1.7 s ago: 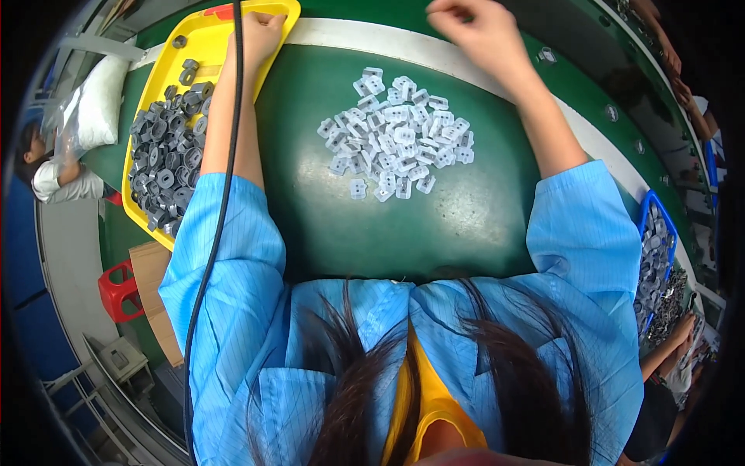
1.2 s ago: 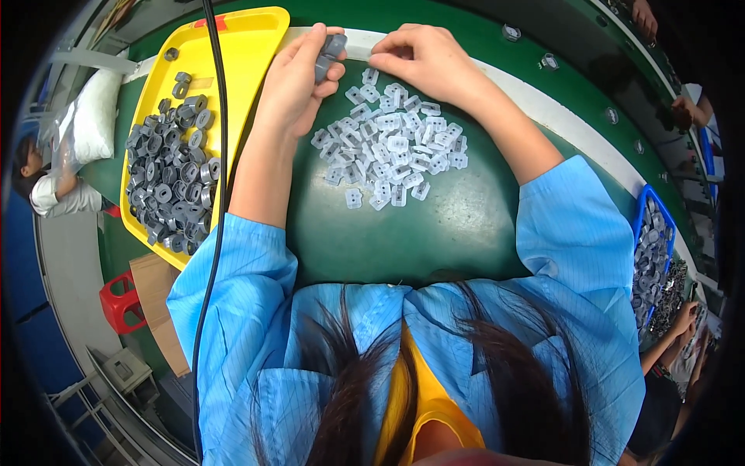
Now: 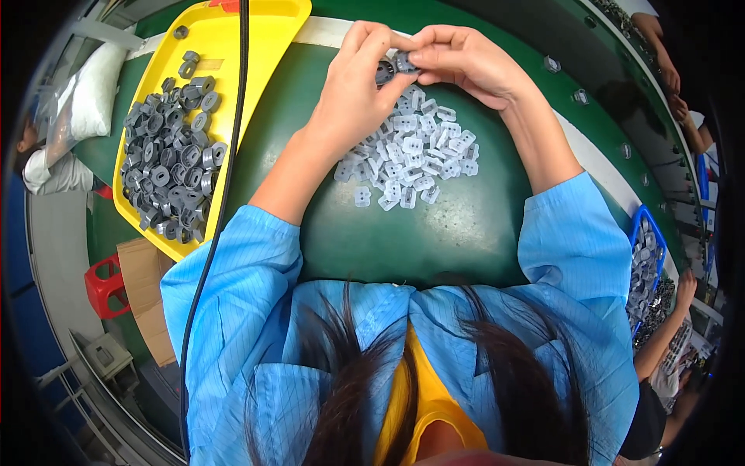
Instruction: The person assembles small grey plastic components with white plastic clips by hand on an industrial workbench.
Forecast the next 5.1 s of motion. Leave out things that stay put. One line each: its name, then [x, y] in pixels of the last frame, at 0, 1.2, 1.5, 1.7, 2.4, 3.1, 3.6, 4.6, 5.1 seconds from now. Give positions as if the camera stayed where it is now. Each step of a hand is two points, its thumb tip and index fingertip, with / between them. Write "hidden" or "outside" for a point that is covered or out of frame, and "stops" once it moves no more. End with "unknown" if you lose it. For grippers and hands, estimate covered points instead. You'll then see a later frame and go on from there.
grey plastic housing: [405, 62] [613, 137] stops
grey plastic housing: [383, 72] [367, 46] [387, 47] [390, 48] [407, 59] [476, 48] [533, 46] stops
handful of grey plastic housings: hidden hidden hidden hidden hidden [202, 87] [238, 51] [357, 50] [370, 55]
grey plastic housing: hidden hidden hidden hidden hidden hidden hidden [380, 39] [393, 48]
white plastic clip: hidden [374, 96] [398, 35] [391, 46] hidden hidden hidden hidden hidden
white plastic clip: hidden hidden hidden hidden hidden hidden [373, 97] [401, 60] [409, 42]
left hand: [406, 73]/[402, 41] [380, 58]/[360, 35] [400, 63]/[380, 40] [409, 59]/[385, 37] [414, 76]/[411, 46] [227, 85]/[210, 67] [248, 24]/[255, 17] [387, 56]/[373, 32] [402, 63]/[396, 35]
right hand: [412, 55]/[407, 50] [396, 95]/[397, 91] [403, 50]/[405, 44] [400, 43]/[400, 44] [418, 68]/[414, 53] [478, 14]/outside [385, 87]/[373, 74] [409, 57]/[407, 57] [422, 37]/[415, 41]

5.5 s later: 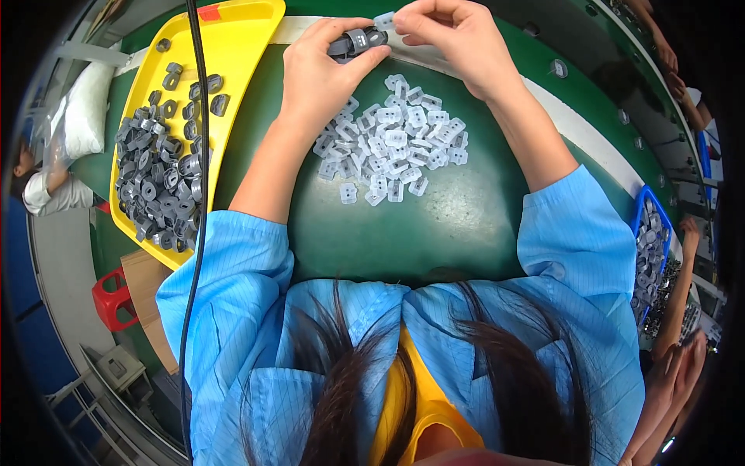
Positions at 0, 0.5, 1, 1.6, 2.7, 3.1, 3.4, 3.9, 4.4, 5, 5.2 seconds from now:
handful of grey plastic housings: [347, 45] [348, 44] [354, 49] [360, 51] [355, 50] [334, 45] [336, 47] [353, 50] [351, 73] [360, 73] [358, 79]
grey plastic housing: [376, 38] [381, 35] [387, 39] [395, 45] [393, 44] [408, 25] [454, 7] hidden hidden [503, 27] [503, 27]
grey plastic housing: hidden hidden hidden hidden hidden hidden hidden [380, 47] [374, 31] [381, 31] [387, 42]
white plastic clip: hidden hidden hidden hidden hidden hidden hidden [408, 49] [385, 26] hidden hidden
left hand: [385, 51]/[371, 25] [386, 53]/[377, 23] [392, 55]/[386, 23] [400, 60]/[394, 30] [398, 63]/[394, 32] [380, 48]/[356, 27] [370, 62]/[352, 30] [388, 64]/[369, 34] [361, 23]/[380, 25] [360, 19]/[383, 25] [375, 26]/[387, 35]
right hand: [401, 18]/[397, 24] [389, 35]/[390, 39] [393, 30]/[385, 28] [401, 34]/[397, 33] [399, 48]/[392, 39] [400, 28]/[407, 10] [433, 11]/outside [415, 58]/[413, 53] [393, 34]/[391, 28] [389, 32]/[394, 23] [389, 28]/[387, 22]

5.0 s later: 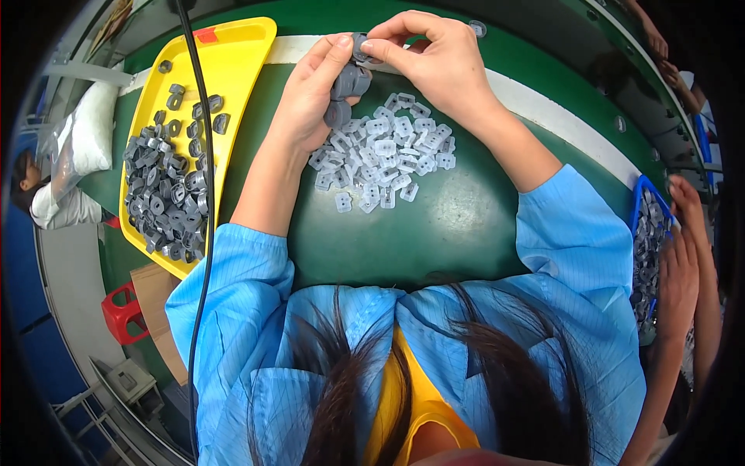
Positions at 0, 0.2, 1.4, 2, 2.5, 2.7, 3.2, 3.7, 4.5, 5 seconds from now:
handful of grey plastic housings: [347, 87] [345, 93] [344, 73] [349, 78] [341, 95] [348, 95] [355, 99] hidden hidden hidden
grey plastic housing: [361, 47] [367, 56] hidden hidden [588, 89] stops
grey plastic housing: hidden hidden [353, 66] [359, 66] [356, 50] [358, 57] [369, 47] [424, 23] [552, 64] [552, 64]
white plastic clip: hidden hidden hidden [379, 53] [360, 43] hidden hidden hidden hidden hidden
left hand: [341, 36]/[366, 40] [356, 42]/[369, 49] [363, 79]/[358, 47] [379, 76]/[356, 43] [339, 33]/[370, 41] [351, 38]/[377, 56] [378, 56]/[384, 61] [356, 68]/[352, 43] [364, 67]/[343, 45] [379, 64]/[347, 46]
right hand: [369, 46]/[374, 37] [369, 43]/[368, 37] [428, 25]/[443, 23] [387, 50]/[390, 56] [370, 35]/[379, 38] [372, 55]/[379, 47] [384, 56]/[386, 43] [432, 22]/[435, 19] [392, 68]/[397, 67] [372, 49]/[375, 45]

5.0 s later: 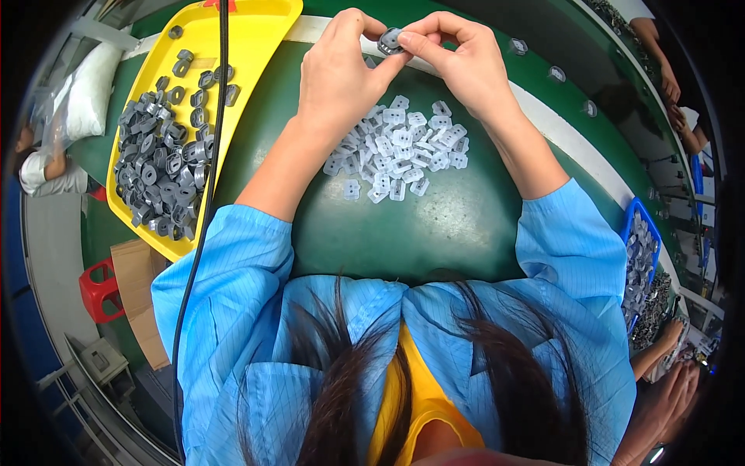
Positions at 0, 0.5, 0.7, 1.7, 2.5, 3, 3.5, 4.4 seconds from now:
grey plastic housing: [391, 42] [398, 48] [404, 48] [429, 46] [516, 44] stops
grey plastic housing: hidden hidden hidden hidden [390, 48] [364, 24] [399, 40] [404, 61]
white plastic clip: hidden hidden hidden hidden hidden [407, 31] [395, 44] hidden
left hand: [404, 57]/[376, 34] [401, 63]/[383, 41] [406, 64]/[388, 40] [418, 76]/[416, 40] [387, 66]/[369, 45] [371, 35]/[369, 19] [405, 59]/[399, 34] [415, 71]/[418, 44]
right hand: [402, 41]/[404, 38] [404, 56]/[412, 55] [399, 50]/[399, 47] [426, 48]/[428, 35] [444, 101]/[448, 95] [417, 31]/[411, 32] [407, 42]/[411, 39] [412, 55]/[411, 52]

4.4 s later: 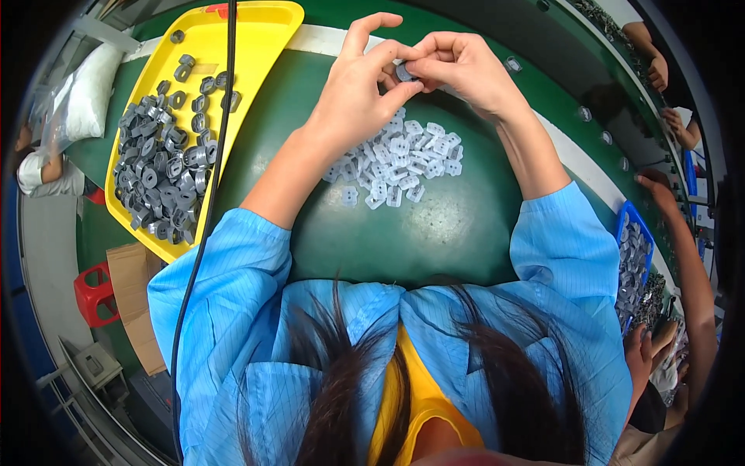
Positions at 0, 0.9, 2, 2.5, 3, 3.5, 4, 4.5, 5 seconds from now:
grey plastic housing: [405, 72] [437, 48] [560, 98] stops
grey plastic housing: hidden hidden [375, 54] [386, 56] [407, 74] [408, 61] [477, 39] [559, 92] [559, 92]
grey plastic housing: hidden hidden [353, 68] [372, 75] [382, 81] [384, 76] [385, 72] [390, 59] [386, 62]
white plastic clip: hidden hidden [398, 100] [403, 88] [408, 73] hidden hidden hidden hidden
white plastic clip: hidden hidden hidden [416, 110] [416, 110] [416, 110] [416, 110] [409, 94] [397, 54]
left hand: [414, 82]/[417, 56] [397, 82]/[393, 46] [384, 67]/[366, 40] [401, 66]/[375, 43] [411, 89]/[407, 59] [389, 51]/[404, 40] [367, 55]/[358, 43] [391, 72]/[392, 46] [395, 72]/[387, 56]
right hand: [411, 66]/[410, 63] [432, 50]/[432, 41] [406, 99]/[405, 89] [388, 57]/[391, 53] [412, 70]/[409, 66] [400, 61]/[406, 47] [464, 44]/[465, 32] [415, 96]/[407, 88] [408, 52]/[403, 54]

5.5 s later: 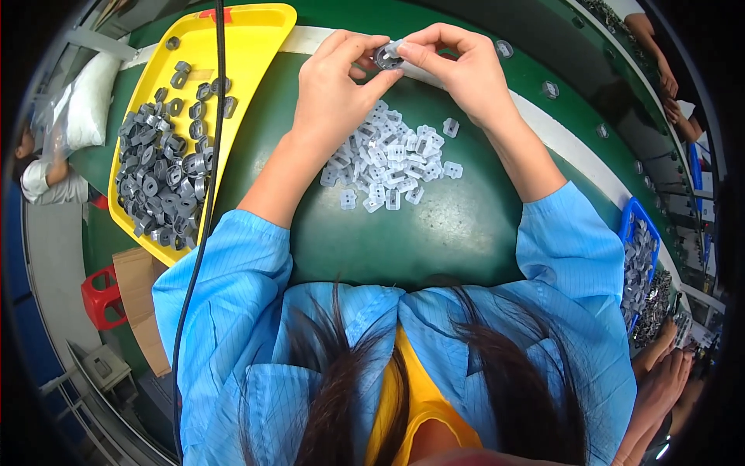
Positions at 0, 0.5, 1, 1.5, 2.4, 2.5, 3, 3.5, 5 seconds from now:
grey plastic housing: [388, 56] [400, 58] [395, 70] [443, 43] [514, 47] stops
grey plastic housing: hidden hidden hidden hidden [275, 22] [334, 21] [388, 50] [399, 61] [463, 33]
grey plastic housing: hidden hidden hidden hidden [253, 40] [272, 43] [368, 68] [381, 73] [350, 70]
white plastic clip: [451, 127] [451, 127] [451, 127] [451, 127] [430, 95] [430, 95] [393, 48] [400, 60] hidden
left hand: [394, 71]/[386, 41] [394, 71]/[400, 43] [401, 84]/[407, 54] [379, 66]/[382, 33] [275, 36]/[273, 21] [330, 36]/[329, 20] [394, 69]/[383, 42] [405, 72]/[391, 47] [353, 66]/[352, 52]
right hand: [400, 53]/[402, 50] [401, 54]/[397, 49] [405, 72]/[404, 60] [453, 44]/[450, 37] [437, 98]/[425, 83] [439, 102]/[426, 90] [398, 52]/[400, 54] [402, 56]/[399, 55] [411, 87]/[412, 75]

